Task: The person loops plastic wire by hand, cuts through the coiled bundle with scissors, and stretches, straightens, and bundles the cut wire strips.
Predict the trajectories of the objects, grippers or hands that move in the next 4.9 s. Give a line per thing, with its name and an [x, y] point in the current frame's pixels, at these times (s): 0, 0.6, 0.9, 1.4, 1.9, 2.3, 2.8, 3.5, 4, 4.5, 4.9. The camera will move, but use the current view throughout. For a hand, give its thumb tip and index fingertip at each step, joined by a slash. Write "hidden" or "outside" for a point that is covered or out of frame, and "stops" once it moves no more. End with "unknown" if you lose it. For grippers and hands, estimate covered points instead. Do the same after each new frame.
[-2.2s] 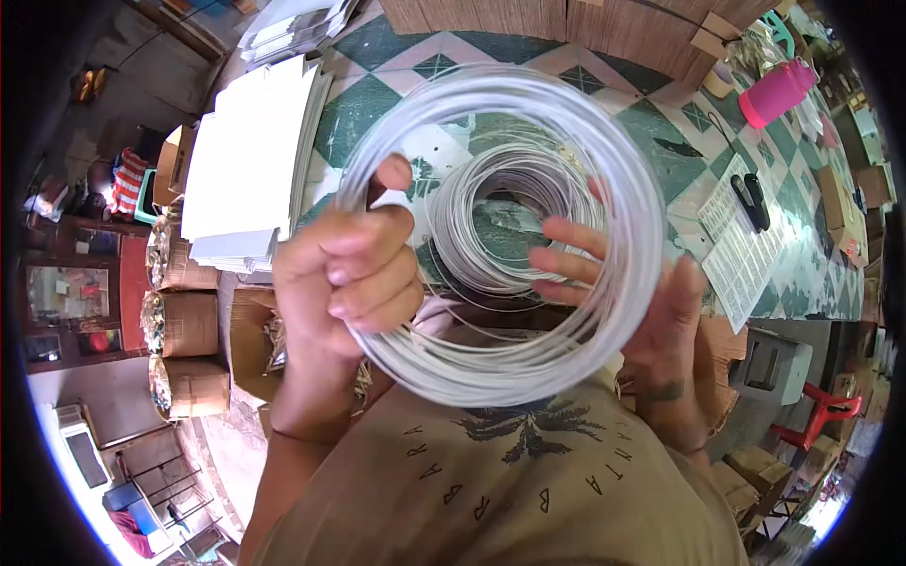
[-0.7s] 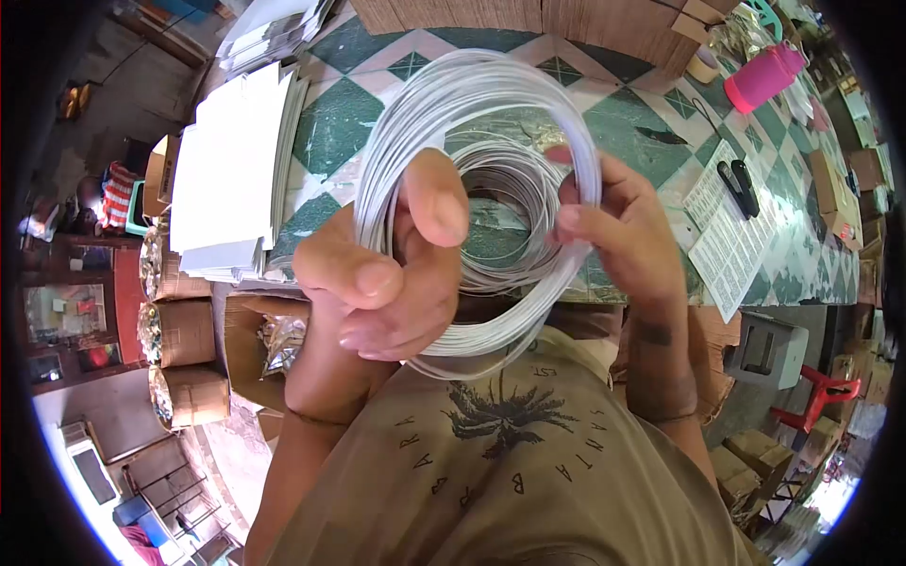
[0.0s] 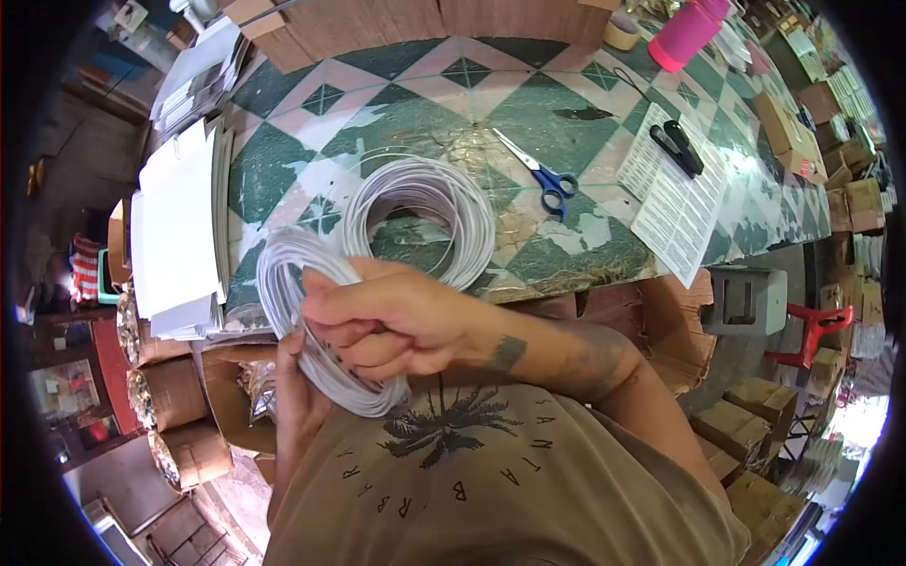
loose white wire bundle: [328, 320] [366, 192] [361, 206] [338, 219] [473, 218] [488, 158] [375, 276] [377, 198] [366, 296] [315, 224] [331, 289]
left hand: [315, 337]/[328, 308] [281, 381]/[307, 340] [316, 331]/[321, 255] [210, 298]/[293, 224] [367, 44]/[463, 31] [414, 308]/[408, 247] [310, 317]/[314, 292] [206, 130]/[305, 116] [283, 300]/[280, 255] [216, 250]/[248, 216] [292, 331]/[271, 293]
right hand: [320, 315]/[339, 305] [480, 157]/[489, 119] [487, 163]/[478, 171] [453, 144]/[439, 114] [442, 81]/[437, 63] [579, 45]/[580, 70] [394, 47]/[371, 126] [499, 135]/[457, 121] [439, 206]/[431, 229] [449, 173]/[472, 86] [397, 278]/[380, 264]

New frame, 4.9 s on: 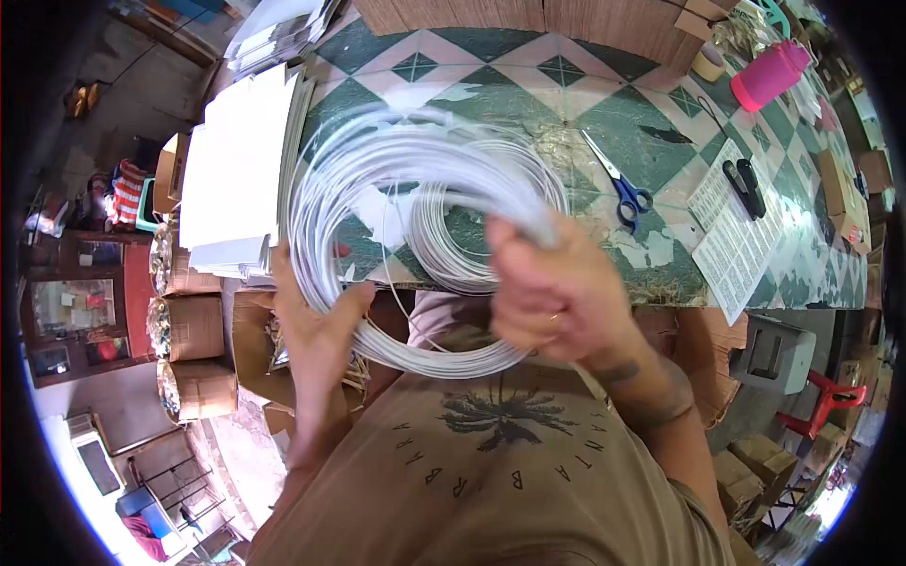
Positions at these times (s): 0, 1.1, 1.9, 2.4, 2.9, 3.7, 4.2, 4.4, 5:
loose white wire bundle: [425, 248] [392, 287] [340, 330] [259, 334] [162, 351] outside [646, 53] [725, 129] [703, 369]
blue-handled scissors: [620, 185] [620, 185] [620, 185] [617, 179] [635, 195] [639, 195] [676, 214] stops
left hand: [362, 284]/[349, 241] [343, 300]/[359, 277] [382, 316]/[395, 311] [279, 215]/[286, 246] [186, 186]/[188, 232] unknown
right hand: [508, 248]/[492, 231] [423, 333]/[399, 290] [344, 422]/[343, 403] [634, 201]/[639, 184] [635, 223]/[638, 198] [667, 219]/[661, 214] [692, 211]/[698, 163] [810, 248]/[772, 121] [770, 346]/[753, 369]

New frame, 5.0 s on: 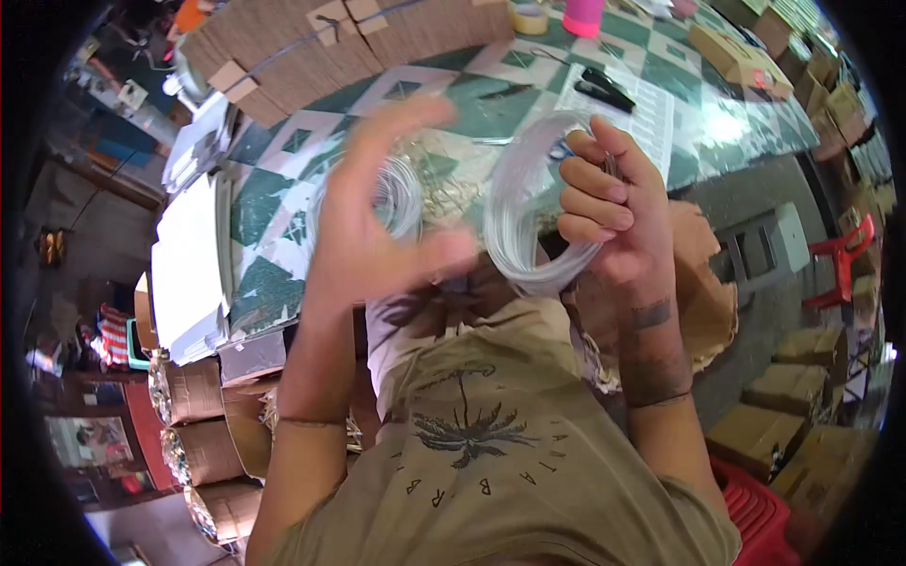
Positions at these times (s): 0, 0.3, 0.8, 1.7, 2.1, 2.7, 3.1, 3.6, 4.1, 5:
loose white wire bundle: [549, 202] [542, 283] [508, 356] [423, 302] [431, 315] [481, 338] [481, 344] [466, 365] [460, 372] [440, 248]
left hand: [480, 238]/[441, 118] [533, 368]/[527, 327] [497, 380]/[493, 377] [499, 362]/[512, 322] [499, 385]/[510, 362] [482, 414]/[503, 402] [454, 390]/[471, 407] [449, 396]/[462, 421] [439, 397]/[450, 417] [423, 291]/[426, 295]
right hand: [610, 133]/[610, 166] [601, 176]/[592, 192] [556, 363]/[556, 312] [463, 377]/[462, 346] [552, 374]/[528, 319] [473, 375]/[454, 349] [498, 420]/[476, 381] [504, 391]/[498, 377] [497, 399]/[489, 389] [450, 280]/[471, 271]

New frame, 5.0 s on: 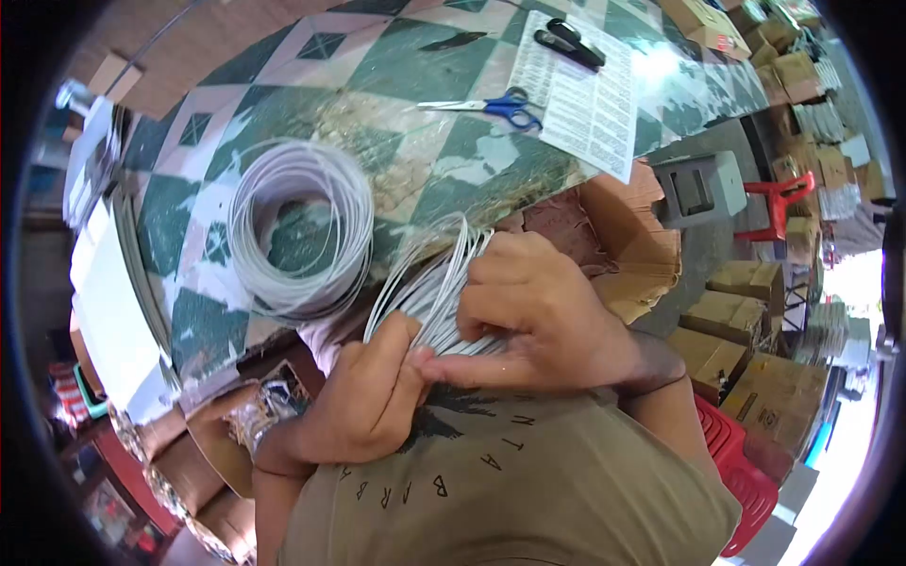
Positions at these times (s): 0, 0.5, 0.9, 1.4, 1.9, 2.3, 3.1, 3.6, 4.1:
loose white wire bundle: [432, 297] [405, 328] [361, 398] [309, 337] [331, 183] [348, 154] [307, 138] [319, 140] [320, 138]
thick white wire roll: [300, 229] [300, 229] [299, 227] [197, 273] stops
blue-handled scissors: [493, 106] [493, 106] [493, 106] [493, 106] [493, 106] [493, 106] [499, 266] [389, 232] [386, 236]
left hand: [424, 355]/[423, 352] [373, 391]/[371, 384] [378, 465]/[373, 455] [297, 381]/[303, 404] [329, 240]/[333, 268] [338, 210]/[345, 238] [309, 194]/[304, 213] [318, 200]/[313, 223] [318, 199]/[310, 220]
right hand: [456, 341]/[484, 331] [524, 270]/[518, 250] [315, 236]/[330, 158] [267, 129]/[250, 107] [345, 165]/[363, 152] [478, 140]/[450, 122] [496, 306]/[448, 241] [398, 288]/[369, 248] [389, 297]/[365, 257]

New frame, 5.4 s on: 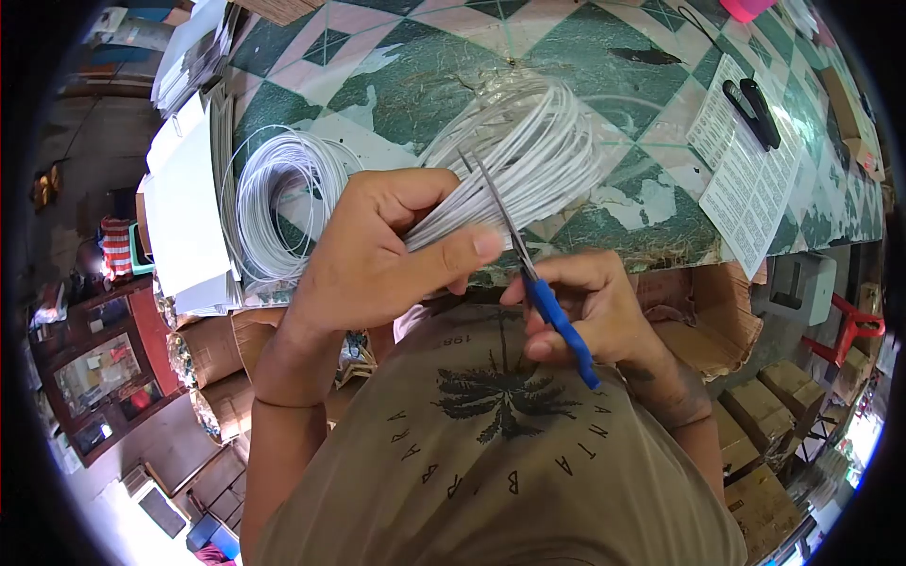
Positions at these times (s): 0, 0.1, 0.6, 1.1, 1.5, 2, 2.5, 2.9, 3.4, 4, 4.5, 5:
loose white wire bundle: [512, 158] [521, 165] [531, 175] [530, 175] [533, 179] [534, 183] [534, 193] [542, 196] [555, 206] [579, 205] [572, 189] [614, 190]
blue-handled scissors: [535, 280] [538, 281] [542, 287] [541, 284] [541, 282] [538, 281] [537, 290] [533, 290] [524, 294] [532, 315] [713, 189] [747, 201]
left hand: [484, 231]/[467, 259] [486, 233]/[467, 265] [483, 232]/[464, 270] [488, 238]/[464, 280] [492, 243]/[465, 287] [491, 245]/[461, 292] [489, 256]/[454, 304] [488, 262]/[452, 318] [482, 263]/[449, 317] [448, 247]/[434, 288] [500, 276]/[506, 232] [490, 259]/[483, 151]
right hand: [528, 366]/[510, 302] [530, 365]/[513, 303] [536, 379]/[516, 309] [532, 367]/[512, 300] [536, 367]/[513, 296] [533, 368]/[513, 298] [531, 375]/[517, 308] [532, 378]/[516, 300] [518, 377]/[510, 310] [527, 368]/[518, 326] [714, 213]/[727, 204] [537, 273]/[496, 265]

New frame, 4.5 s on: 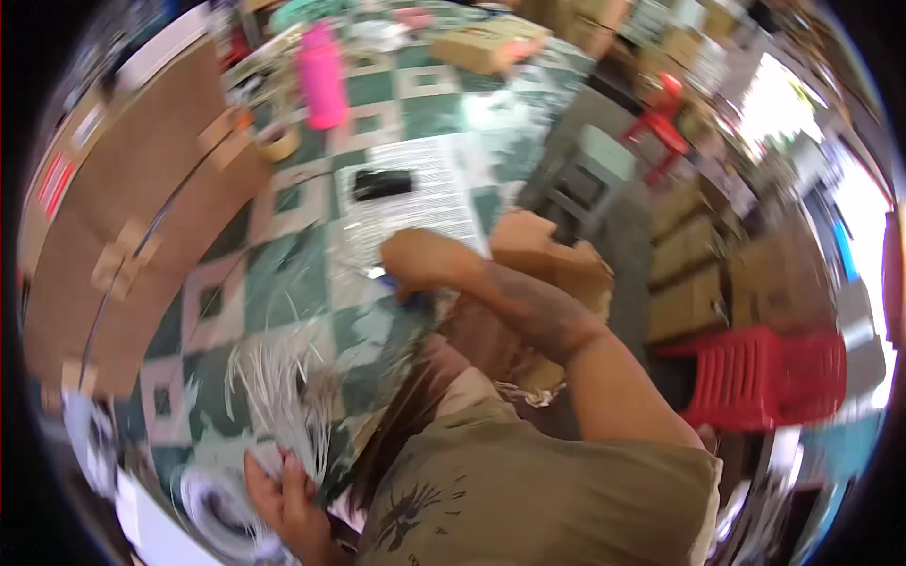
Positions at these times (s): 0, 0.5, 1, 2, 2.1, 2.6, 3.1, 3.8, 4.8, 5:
loose white wire bundle: [283, 399] [299, 378] [308, 377] [307, 370] [309, 377] [342, 382] [411, 336] [450, 325] [461, 312] [504, 295]
left hand: [292, 465]/[281, 444] [287, 461]/[234, 423] [278, 454]/[223, 420] [302, 464]/[325, 479] [304, 456]/[329, 479] [360, 432]/[367, 470] [393, 403]/[381, 440] [355, 431]/[343, 471] [350, 427]/[331, 459] [351, 442]/[336, 466]
right hand: [403, 287]/[407, 269] [282, 454]/[285, 462] [264, 430]/[272, 449] [245, 352]/[300, 391] [241, 357]/[300, 396] [364, 259]/[426, 356] [552, 151]/[553, 248] [639, 112]/[623, 200] unknown

